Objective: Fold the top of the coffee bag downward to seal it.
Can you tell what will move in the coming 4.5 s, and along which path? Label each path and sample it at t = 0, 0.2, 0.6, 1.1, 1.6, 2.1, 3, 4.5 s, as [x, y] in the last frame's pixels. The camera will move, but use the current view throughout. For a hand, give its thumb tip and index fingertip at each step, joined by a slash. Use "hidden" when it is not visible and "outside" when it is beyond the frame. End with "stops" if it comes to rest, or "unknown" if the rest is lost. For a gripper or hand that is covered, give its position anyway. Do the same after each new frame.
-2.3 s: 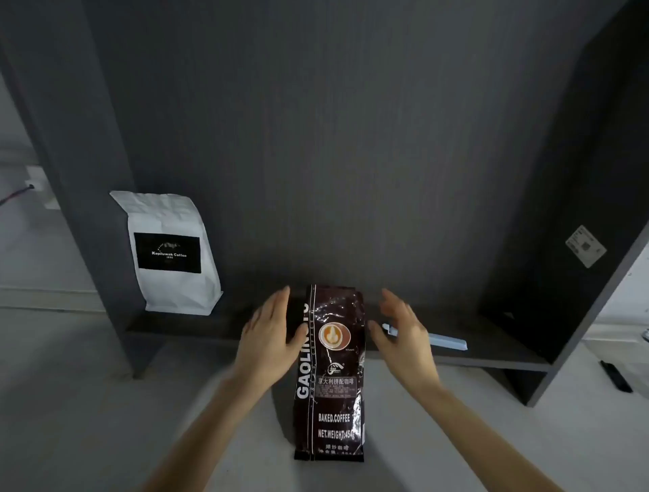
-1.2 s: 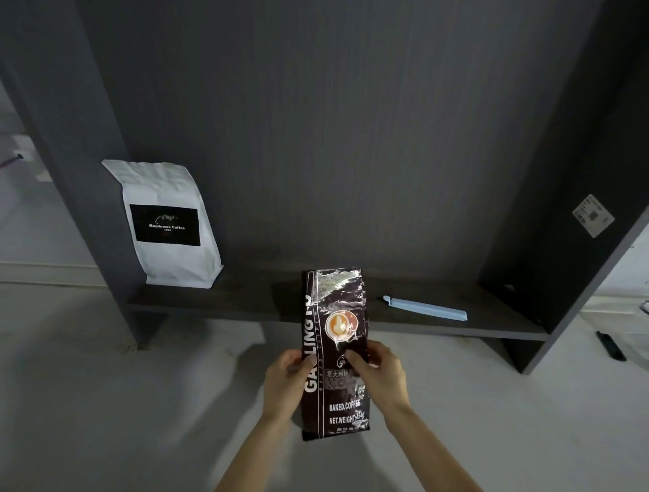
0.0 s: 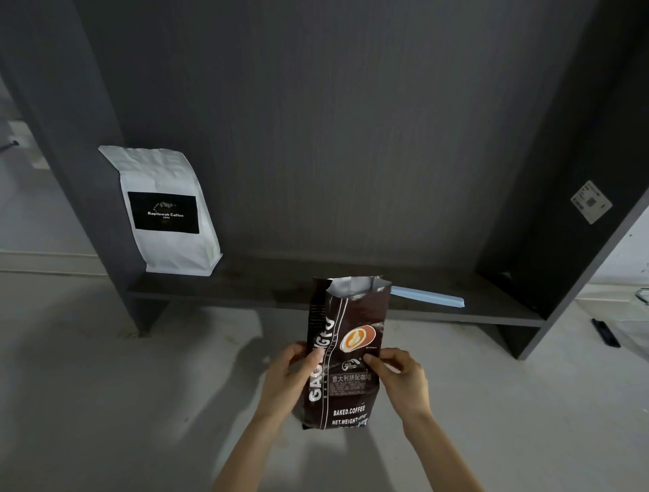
dark brown coffee bag: [345, 353] [350, 353] [347, 354] [348, 357] [347, 359] [345, 362] [342, 376] [340, 377]
left hand: [326, 350]/[320, 353] [337, 345]/[329, 332] [326, 339]/[324, 338] [335, 340]/[330, 328] [324, 326]/[325, 318] [311, 328]/[318, 320] [319, 346]/[320, 326] [314, 361]/[319, 348]
right hand: [365, 356]/[371, 361] [368, 360]/[375, 368] [374, 332]/[375, 322] [376, 325]/[373, 326] [376, 326]/[374, 326] [381, 336]/[376, 325] [373, 342]/[376, 322] [374, 361]/[373, 355]

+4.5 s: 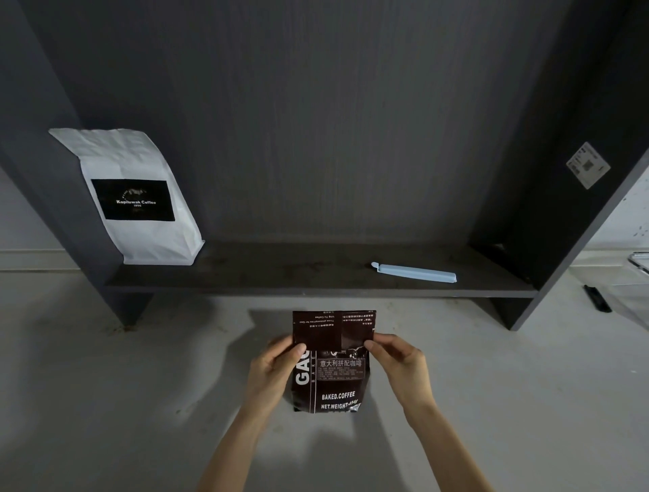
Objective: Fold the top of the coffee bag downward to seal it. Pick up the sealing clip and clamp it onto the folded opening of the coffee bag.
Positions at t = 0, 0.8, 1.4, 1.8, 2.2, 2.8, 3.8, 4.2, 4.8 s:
dark brown coffee bag: [332, 361] [330, 336] [332, 326] stops
light blue sealing clip: [415, 273] [415, 273] [415, 273] [415, 273] [415, 273] [416, 274] [356, 281] [335, 300] [344, 277]
left hand: [303, 347]/[308, 334] [305, 307]/[302, 305] [309, 297]/[306, 294] [305, 293]/[290, 281] [334, 256]/[329, 245] [387, 274]/[389, 262] [336, 265]/[345, 258] [311, 277]/[328, 275] [266, 278]/[281, 277]
right hand: [366, 344]/[364, 338] [356, 301]/[354, 301] [361, 296]/[361, 296] [358, 291]/[365, 288] [400, 275]/[394, 273] [441, 280]/[435, 266] [354, 283]/[351, 272] [334, 302]/[334, 292] [363, 293]/[364, 287]

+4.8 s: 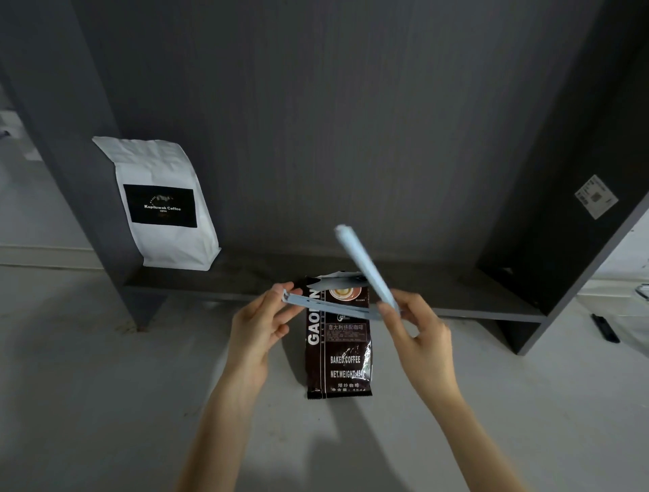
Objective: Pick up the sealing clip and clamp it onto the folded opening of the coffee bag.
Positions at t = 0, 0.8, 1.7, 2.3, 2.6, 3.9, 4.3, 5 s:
dark brown coffee bag: [339, 339] [339, 339] [339, 339] [346, 350] [347, 356] [345, 360] stops
light blue sealing clip: [360, 289] [357, 288] [395, 275] [380, 309] [362, 314] [345, 321] stops
left hand: [285, 286]/[299, 285] [308, 261]/[319, 264] [329, 296]/[314, 271] [332, 322]/[330, 305] [328, 330]/[327, 315] [325, 335]/[327, 323] [314, 319]/[317, 312] [314, 322]/[312, 326]
right hand: [378, 305]/[380, 299] [392, 316]/[383, 309] [431, 305]/[424, 297] [415, 327]/[411, 317] [398, 326]/[394, 315] [383, 330]/[386, 318] stops

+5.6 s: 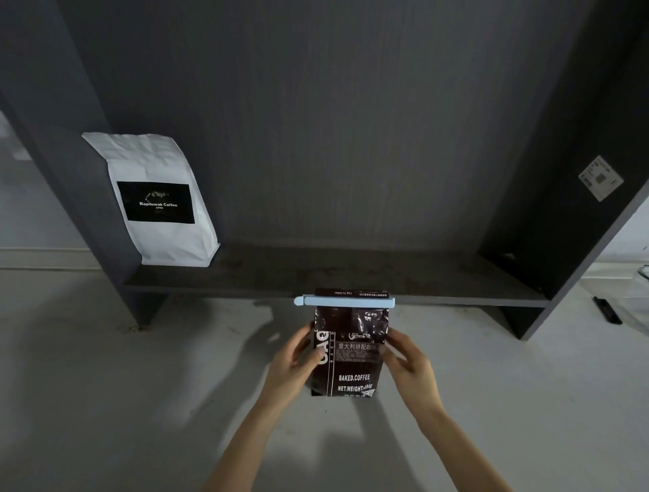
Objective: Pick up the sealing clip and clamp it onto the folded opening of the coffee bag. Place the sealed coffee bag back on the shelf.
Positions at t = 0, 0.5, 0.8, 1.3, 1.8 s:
dark brown coffee bag: [348, 345] [349, 343] [336, 328] [258, 223] [239, 222]
light blue sealing clip: [345, 301] [343, 297] [328, 279] [247, 171] [233, 177]
left hand: [323, 350]/[319, 323] [321, 367]/[318, 346] [311, 352]/[312, 328] [228, 243]/[218, 225] [215, 238]/[216, 230]
right hand: [380, 349]/[377, 329] [372, 371]/[374, 339] [366, 345]/[358, 317] [287, 238]/[277, 214] [256, 246]/[260, 213]

